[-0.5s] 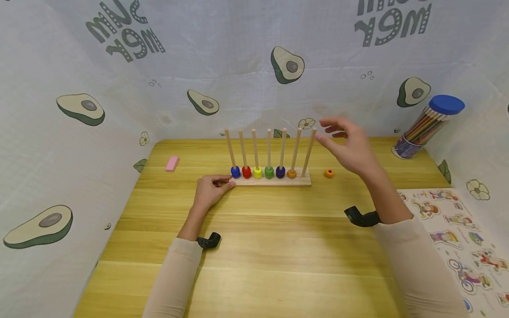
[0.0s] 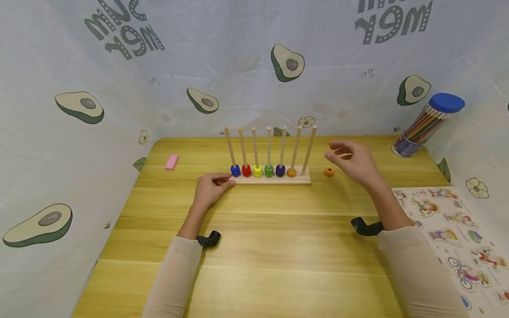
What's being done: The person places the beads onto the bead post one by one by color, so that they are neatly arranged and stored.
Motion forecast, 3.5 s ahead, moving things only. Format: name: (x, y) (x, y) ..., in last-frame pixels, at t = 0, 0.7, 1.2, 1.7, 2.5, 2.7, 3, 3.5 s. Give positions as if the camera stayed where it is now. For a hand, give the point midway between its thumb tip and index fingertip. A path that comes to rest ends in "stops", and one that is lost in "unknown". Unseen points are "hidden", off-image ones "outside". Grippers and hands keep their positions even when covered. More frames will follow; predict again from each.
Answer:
orange wooden bead: (328, 171) (328, 171) (329, 171) (330, 170) (335, 132) (333, 121) (318, 115) (299, 122)
right hand: (338, 148) (337, 165) (338, 168) (337, 171) (343, 134) (342, 123) (326, 118) (309, 123)

